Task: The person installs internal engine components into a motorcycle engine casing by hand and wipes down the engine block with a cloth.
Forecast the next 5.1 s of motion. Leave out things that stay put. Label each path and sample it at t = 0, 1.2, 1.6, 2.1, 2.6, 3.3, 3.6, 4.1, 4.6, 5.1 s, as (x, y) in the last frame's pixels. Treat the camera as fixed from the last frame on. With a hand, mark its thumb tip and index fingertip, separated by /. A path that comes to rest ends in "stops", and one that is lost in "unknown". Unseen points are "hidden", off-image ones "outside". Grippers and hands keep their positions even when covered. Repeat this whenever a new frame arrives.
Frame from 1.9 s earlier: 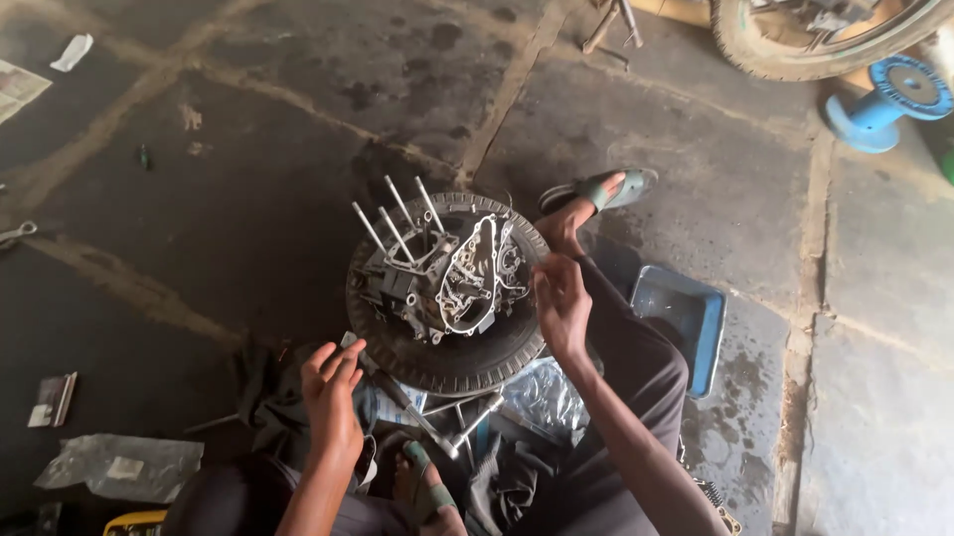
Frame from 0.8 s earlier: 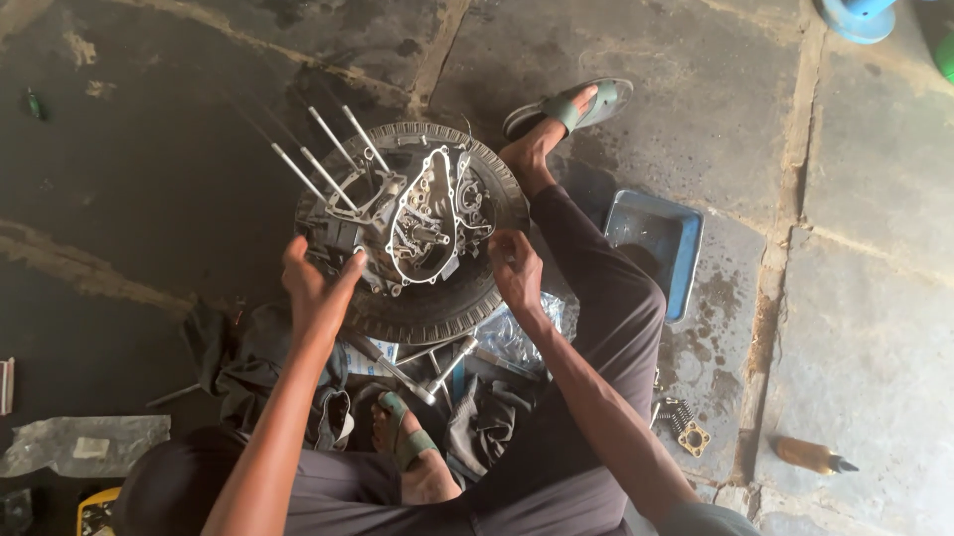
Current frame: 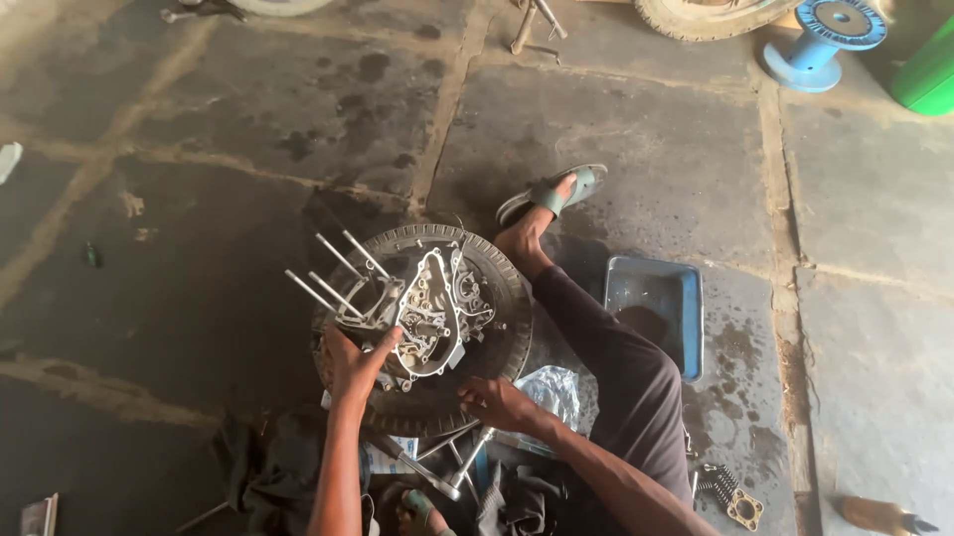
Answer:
silver timing chain loop: hidden (430, 335) (430, 335) (430, 335) (430, 335) (433, 326) (423, 313) (359, 275) (372, 255) (368, 263)
left hand: (399, 330)/(347, 306) (420, 322)/(367, 307) (414, 320)/(372, 295) (419, 313)/(364, 309) (380, 300)/(363, 298) (401, 285)/(402, 275) (388, 282)/(385, 274) (309, 252)/(311, 233) (335, 220)/(327, 225) (339, 223)/(333, 221)
right hand: (465, 405)/(463, 392) (534, 334)/(526, 307) (504, 289)/(491, 242) (538, 283)/(531, 255) (477, 314)/(476, 299) (443, 315)/(440, 300) (446, 286)/(444, 281) (458, 287)/(454, 287) (465, 299)/(454, 295) (435, 312)/(440, 304)

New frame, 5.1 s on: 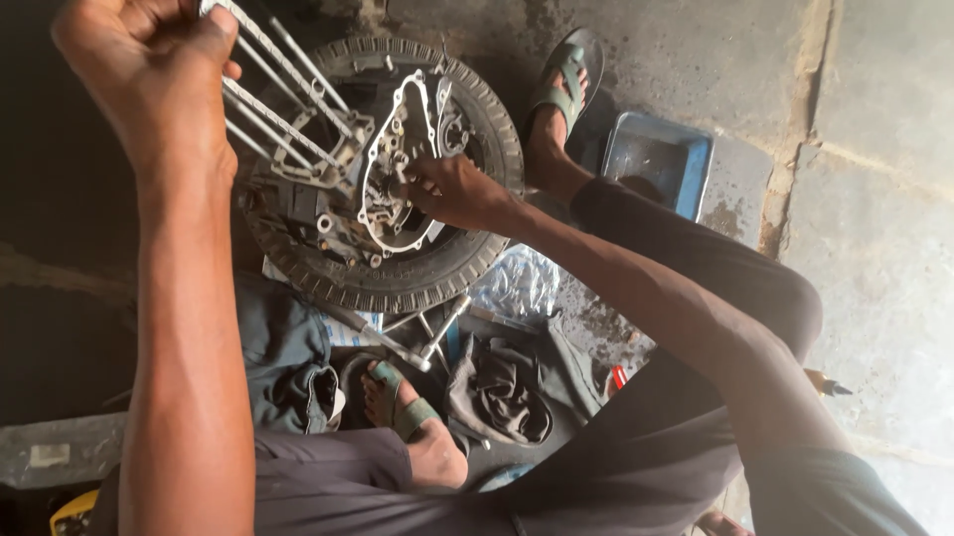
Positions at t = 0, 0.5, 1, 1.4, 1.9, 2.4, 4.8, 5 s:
left hand: (222, 17)/(207, 8) (234, 13)/outside (250, 15)/(237, 3) (252, 13)/(245, 9) (267, 12)/(264, 10) (222, 3)/(202, 4) (218, 22)/(215, 26) (215, 25)/(204, 28)
right hand: (396, 186)/(401, 173) (422, 161)/(405, 167) (385, 205)/(380, 182) (376, 208)/(379, 188) (384, 207)/(380, 187) (391, 207)/(386, 187) (408, 206)/(409, 182) (421, 204)/(417, 179)

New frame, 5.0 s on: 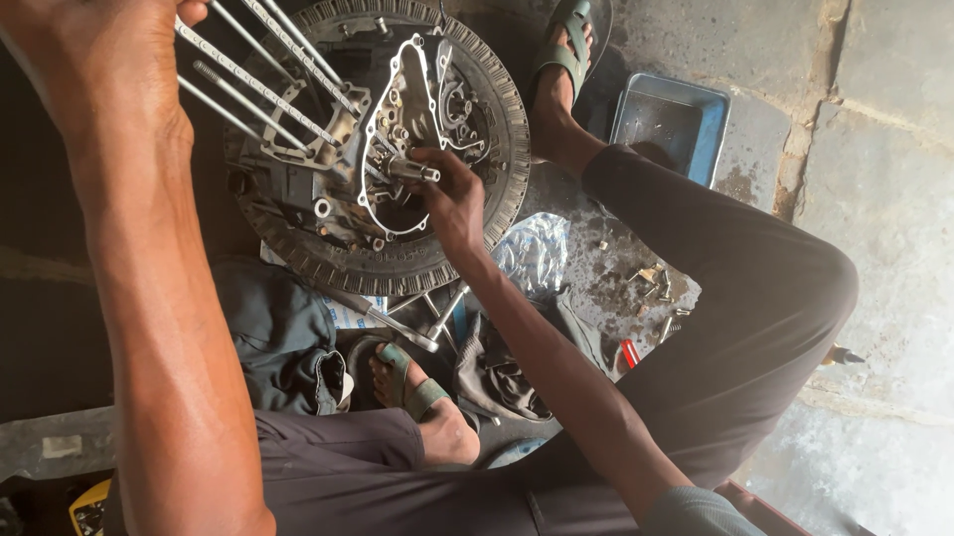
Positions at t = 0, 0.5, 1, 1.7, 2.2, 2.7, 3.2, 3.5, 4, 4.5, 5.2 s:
silver timing chain loop: (279, 82) (278, 76) (269, 68) (255, 62) (242, 61) (237, 75) (231, 76) (232, 74) (236, 73) stops
left hand: outside outside outside outside outside (115, 6)/outside (119, 19)/outside (118, 18)/outside (118, 13)/outside (117, 6)/outside (126, 20)/outside
right hand: (421, 180)/(415, 153) (472, 143)/(463, 131) (474, 143)/(466, 133) (479, 145)/(472, 136) (471, 146)/(463, 137) (470, 147)/(461, 139) (433, 180)/(424, 149) (414, 190)/(411, 150) (393, 189)/(406, 146) stops

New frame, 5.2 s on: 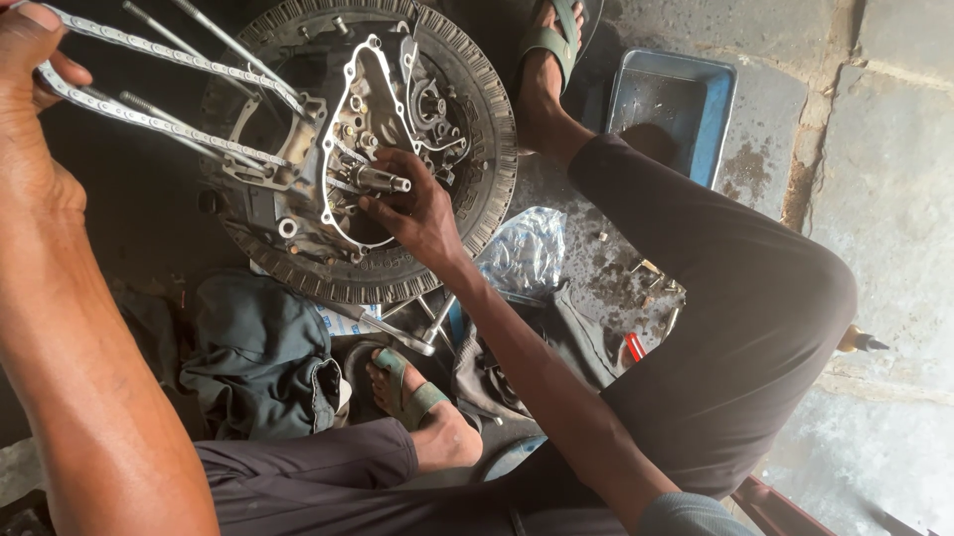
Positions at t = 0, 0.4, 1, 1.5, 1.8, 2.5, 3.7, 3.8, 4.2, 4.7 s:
left hand: (54, 54)/(44, 32) (67, 54)/(59, 50) (74, 61)/(66, 63) (67, 65)/(66, 68) (74, 60)/(68, 61) (59, 64)/(58, 67) (61, 33)/(66, 30) (65, 30)/(69, 32) (86, 33)/(77, 27) (104, 40)/(79, 17)
right hand: (360, 204)/(379, 154) (358, 204)/(365, 159) (362, 198)/(371, 162) (362, 199)/(373, 157) (363, 200)/(376, 157) (364, 200)/(375, 160) (349, 207)/(366, 161) (351, 205)/(365, 159) (371, 201)/(369, 158) (378, 194)/(383, 165)

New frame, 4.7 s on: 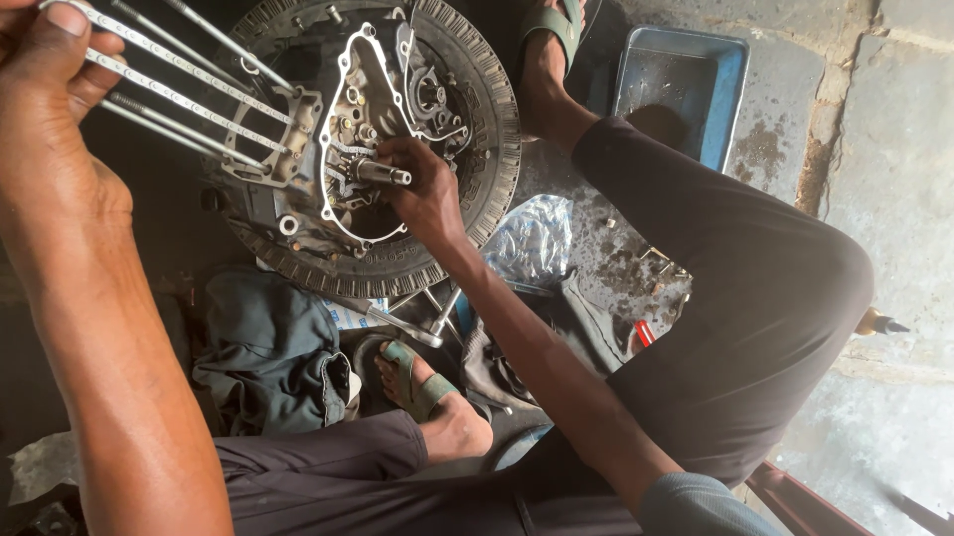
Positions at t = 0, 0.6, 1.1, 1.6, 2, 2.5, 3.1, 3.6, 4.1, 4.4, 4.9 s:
silver timing chain loop: (191, 82) (184, 90) (189, 90) (187, 92) (194, 98) (194, 92) (191, 92) (180, 82) (196, 81) (199, 84) (205, 96)
left hand: (82, 33)/(54, 10) (78, 57)/(67, 38) (87, 49)/(73, 35) (80, 50)/(64, 27) (94, 54)/(69, 24) (84, 53)/(73, 29) (73, 40)/(70, 37) (37, 36)/(74, 53) (72, 43)/(96, 46) (83, 37)/(106, 36) (112, 46)/(111, 39)
right hand: (377, 184)/(381, 153) (381, 184)/(387, 158) (381, 203)/(374, 184) (380, 201)/(369, 184) (385, 200)/(373, 176) (390, 194)/(380, 171) (393, 187)/(384, 161) (390, 183)/(383, 155) (393, 182)/(385, 152) (377, 185)/(379, 153) (378, 180)/(383, 157)

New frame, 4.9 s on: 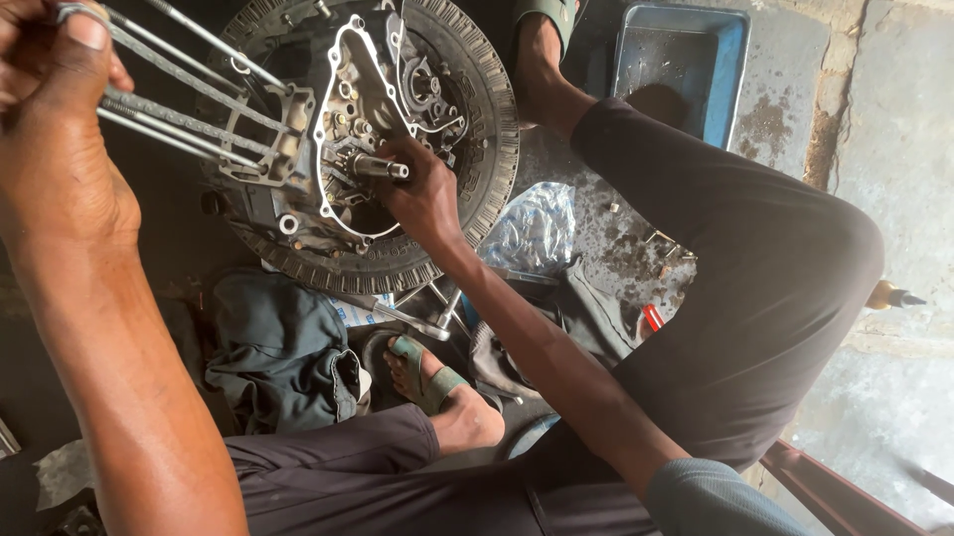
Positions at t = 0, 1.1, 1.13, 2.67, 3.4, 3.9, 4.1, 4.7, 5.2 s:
silver timing chain loop: (197, 97) (205, 105) (204, 104) (167, 155) (167, 87) (187, 95) (206, 104) (279, 133) (328, 157)
left hand: (98, 49)/(97, 42) (135, 53)/(107, 40) (134, 53)/(105, 40) unknown

